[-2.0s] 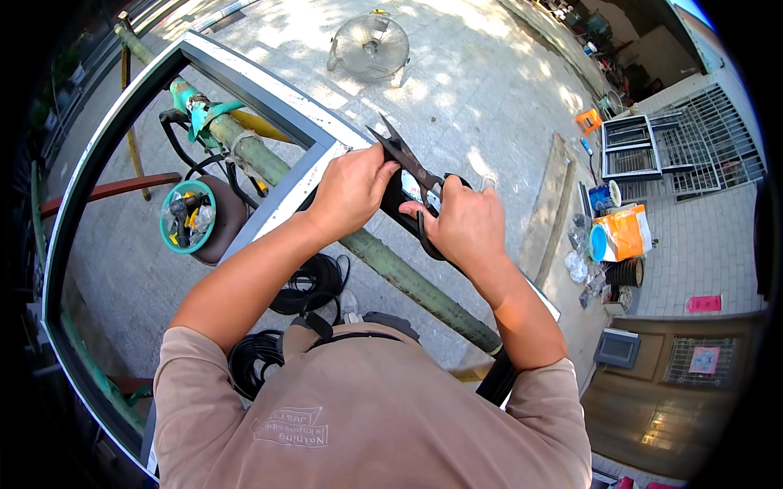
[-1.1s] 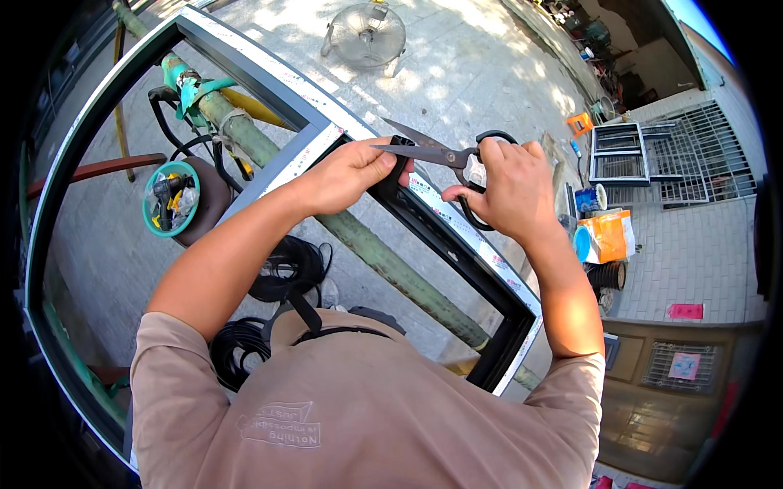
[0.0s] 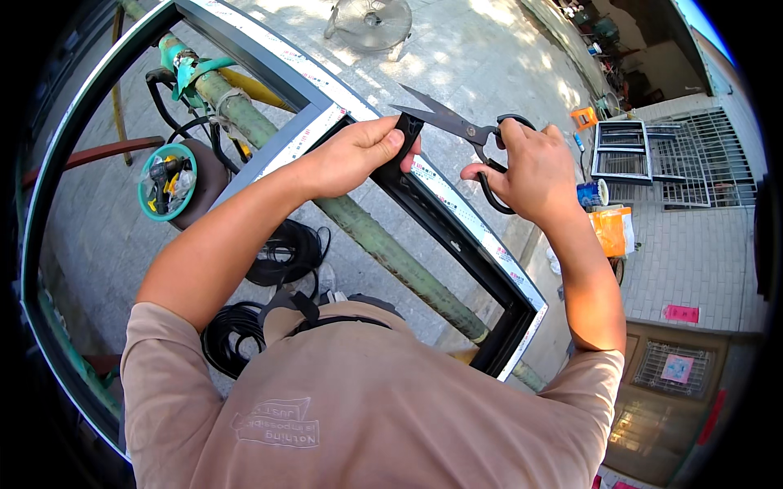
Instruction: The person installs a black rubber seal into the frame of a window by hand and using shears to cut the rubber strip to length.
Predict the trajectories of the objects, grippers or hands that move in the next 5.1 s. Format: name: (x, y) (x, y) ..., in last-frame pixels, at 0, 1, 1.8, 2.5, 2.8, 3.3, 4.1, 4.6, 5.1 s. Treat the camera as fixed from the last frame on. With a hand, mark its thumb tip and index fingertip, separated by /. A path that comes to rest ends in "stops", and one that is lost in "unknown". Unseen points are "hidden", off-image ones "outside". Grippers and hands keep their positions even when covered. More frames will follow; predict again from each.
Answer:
black-handled metal shears: (472, 132) (466, 142) (472, 142) (471, 144) (472, 147) (494, 129) (424, 172) (411, 192) (414, 191)
left hand: (407, 134)/(413, 156) (408, 147)/(409, 163) (405, 137)/(413, 147) (406, 142)/(412, 155) (405, 142)/(414, 153) (401, 135)/(416, 130) (395, 146)/(404, 122) (391, 157)/(408, 129) (393, 154)/(407, 127)
right hand: (460, 176)/(507, 149) (464, 186)/(512, 159) (466, 183)/(513, 150) (464, 194)/(514, 156) (468, 192)/(513, 163) (467, 170)/(513, 156) (392, 212)/(448, 211) (374, 228)/(427, 236) (383, 221)/(430, 236)

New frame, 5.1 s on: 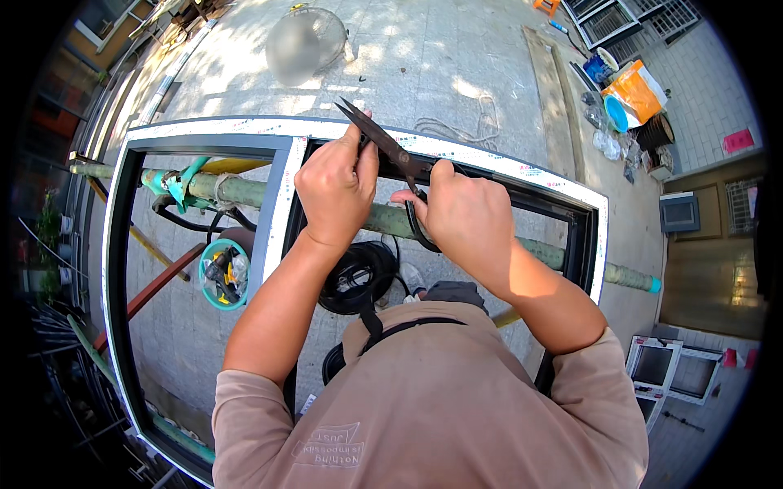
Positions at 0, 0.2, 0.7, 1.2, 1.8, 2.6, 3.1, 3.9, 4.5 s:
black-handled metal shears: (406, 163) (417, 131) (411, 134) (404, 141) (405, 139) (415, 132) (409, 142) (421, 127) (410, 149)
left hand: (367, 144)/(362, 115) (359, 134)/(355, 112) (359, 128)/(362, 136) (357, 127)/(357, 111) (355, 127)/(355, 116) (360, 125)/(365, 120) (361, 127)/(360, 110) (357, 124)/(358, 107) (361, 129)/(358, 113)
right hand: (395, 205)/(446, 193) (392, 179)/(446, 171) (410, 181)/(457, 147) (404, 189)/(451, 160) (413, 181)/(452, 156) (413, 181)/(458, 152) (402, 192)/(449, 163) (405, 175)/(456, 157) (397, 197)/(447, 172)

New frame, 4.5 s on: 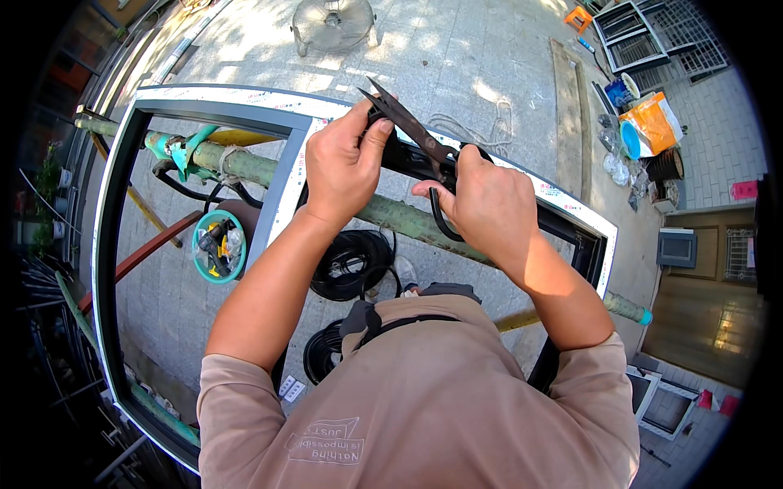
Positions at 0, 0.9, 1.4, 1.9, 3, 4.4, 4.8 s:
black-handled metal shears: (434, 148) (428, 144) (427, 150) (442, 120) (487, 105) (485, 96) (484, 93)
black rubber seal strip: (404, 158) (397, 157) (398, 156) (395, 154) (404, 158) (398, 174) (396, 171)
left hand: (388, 120)/(387, 103) (385, 117)/(382, 104) (385, 120)/(384, 105) (382, 114)/(386, 100) (375, 109)/(391, 101) (347, 150)/(365, 159) (352, 145)/(363, 156)
right hand: (415, 197)/(468, 178) (407, 193)/(463, 173) (412, 195)/(466, 183) (411, 163)/(464, 163) (460, 132)/(498, 132) (463, 111)/(490, 129) (461, 112)/(487, 128)

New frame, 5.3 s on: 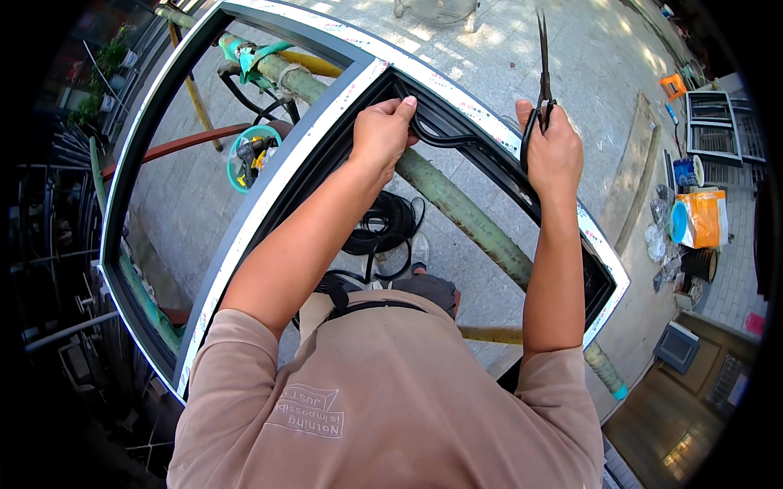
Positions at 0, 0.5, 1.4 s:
left hand: (413, 98)/(417, 106) (416, 93)/(420, 104) (413, 92)/(398, 93)

